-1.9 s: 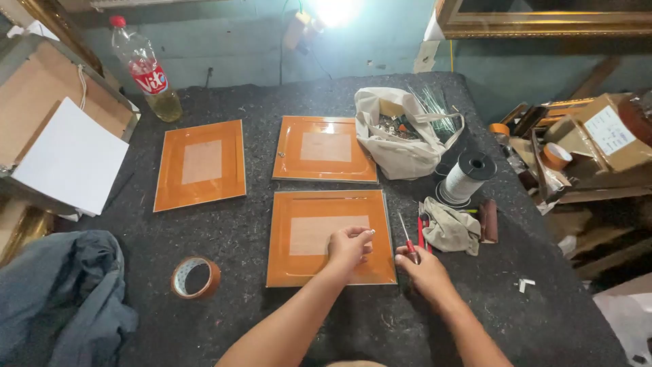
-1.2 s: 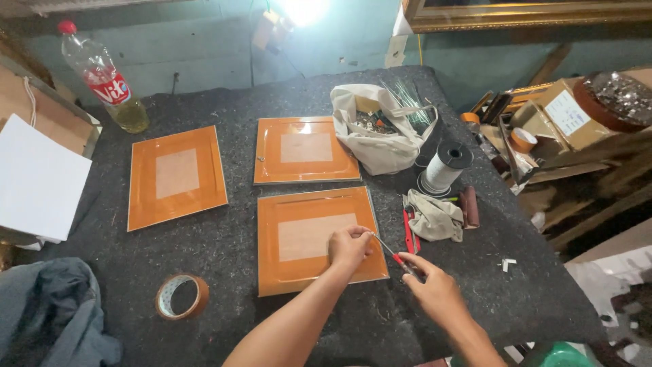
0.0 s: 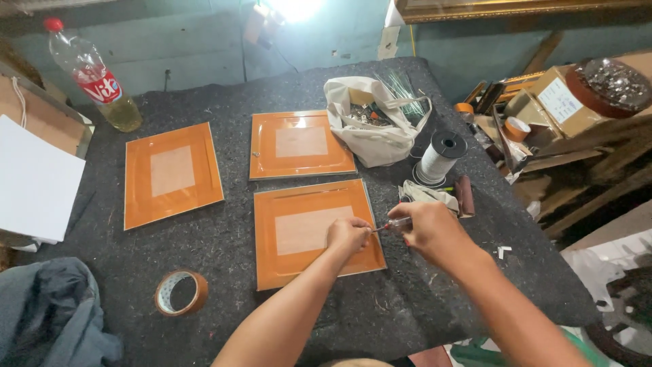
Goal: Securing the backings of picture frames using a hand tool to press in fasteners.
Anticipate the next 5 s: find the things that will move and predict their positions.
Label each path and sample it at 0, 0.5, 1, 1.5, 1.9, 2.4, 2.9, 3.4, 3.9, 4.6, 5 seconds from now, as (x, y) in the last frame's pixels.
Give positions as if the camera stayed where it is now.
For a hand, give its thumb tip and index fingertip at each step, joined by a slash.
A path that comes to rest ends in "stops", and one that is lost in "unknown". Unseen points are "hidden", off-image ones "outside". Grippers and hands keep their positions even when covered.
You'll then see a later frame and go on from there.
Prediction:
left hand: (367, 233)/(369, 230) (367, 235)/(369, 232) (370, 249)/(369, 238) (371, 260)/(373, 240) stops
right hand: (406, 233)/(392, 221) (393, 196)/(415, 204) (381, 213)/(392, 219) (382, 213)/(387, 219) (399, 214)/(385, 224) (416, 213)/(397, 209) (423, 203)/(400, 203) (421, 205)/(401, 214) (428, 203)/(403, 212) (397, 196)/(413, 211) (390, 199)/(400, 206)

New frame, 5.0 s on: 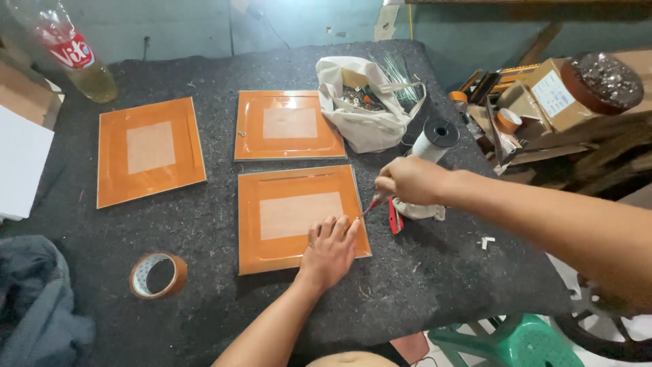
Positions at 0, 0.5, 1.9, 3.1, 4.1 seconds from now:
red-handled screwdriver: (373, 203) (374, 201) (366, 208) (370, 210) (405, 213)
orange-backed picture frame: (302, 216) (302, 216) (302, 216) (302, 216) (322, 215)
left hand: (352, 246)/(358, 224) (352, 246)/(357, 225) (349, 245)/(354, 224) (358, 255)/(351, 224) (288, 232)/(258, 202)
right hand: (373, 186)/(383, 194) (377, 176)/(389, 189) (378, 205)/(369, 209) (383, 198)/(382, 199) (390, 239)/(391, 219)

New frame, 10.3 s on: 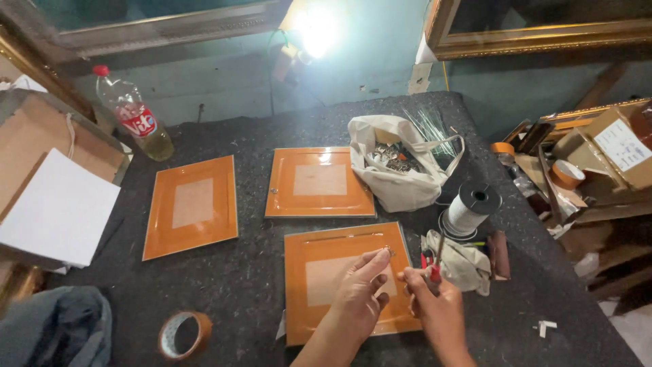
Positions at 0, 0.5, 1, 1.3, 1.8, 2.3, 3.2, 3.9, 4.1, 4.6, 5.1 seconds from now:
red-handled screwdriver: (435, 271) (380, 296) (377, 301) (363, 292) (362, 281) (371, 298) (307, 323) (303, 325) (302, 326) (296, 330) (296, 310)
small metal hanger with screw: (389, 251) (349, 301) (316, 311) (319, 316) (317, 309) (330, 316) (282, 290) (282, 294) (280, 293) (279, 294) (284, 297)
left hand: (387, 250)/(381, 251) (342, 307)/(343, 309) (317, 316)/(315, 317) (314, 325)/(313, 325) (309, 320)/(312, 321) (332, 320)/(323, 316) (280, 294)/(281, 292) (281, 297)/(281, 298) (280, 298)/(280, 298) (278, 298)/(279, 299) (281, 301)/(285, 296)
right hand: (412, 270)/(401, 277) (351, 305)/(352, 325) (347, 312)/(347, 323) (331, 308)/(336, 314) (325, 304)/(337, 308) (341, 310)/(345, 306) (317, 354)/(314, 319) (311, 352)/(308, 319) (310, 355)/(307, 322) (305, 343)/(297, 333) (315, 324)/(308, 307)

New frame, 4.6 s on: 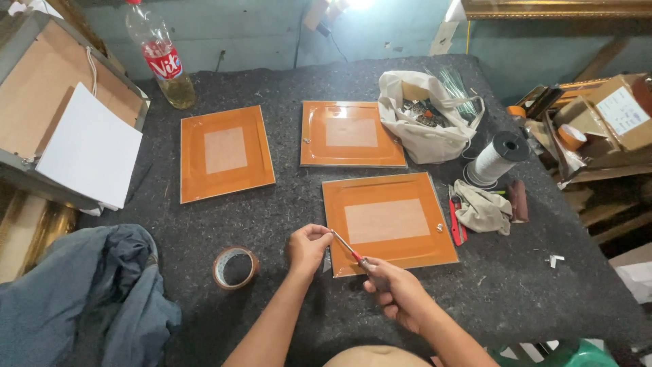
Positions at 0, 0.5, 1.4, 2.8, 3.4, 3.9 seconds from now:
red-handled screwdriver: (358, 257) (356, 241) (335, 227) (360, 253) (359, 247) (356, 243)
right hand: (369, 266)/(356, 261) (375, 252)/(367, 238) (338, 223)/(338, 214) (368, 266)/(365, 257) (363, 260)/(363, 257) (368, 254)/(363, 249)

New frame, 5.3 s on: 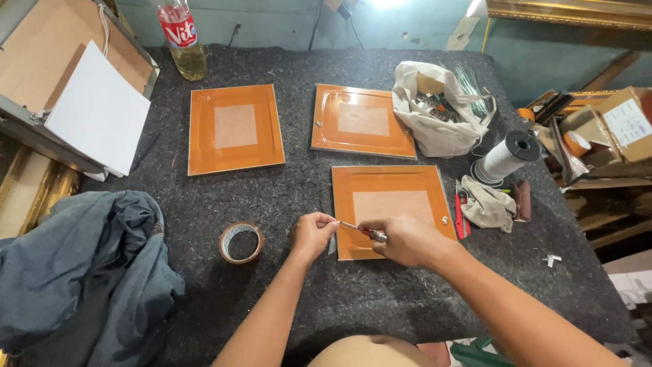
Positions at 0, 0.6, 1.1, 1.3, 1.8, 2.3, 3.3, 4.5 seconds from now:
red-handled screwdriver: (366, 231) (366, 233) (356, 210) (350, 207) (348, 204) (349, 202) (350, 212) (359, 221)
right hand: (374, 242)/(366, 236) (371, 239)/(362, 234) (372, 201)/(361, 195) (364, 191)/(352, 190) (359, 189)/(346, 185) (359, 185)/(349, 181) (347, 209)/(352, 202) (371, 224)/(371, 204)

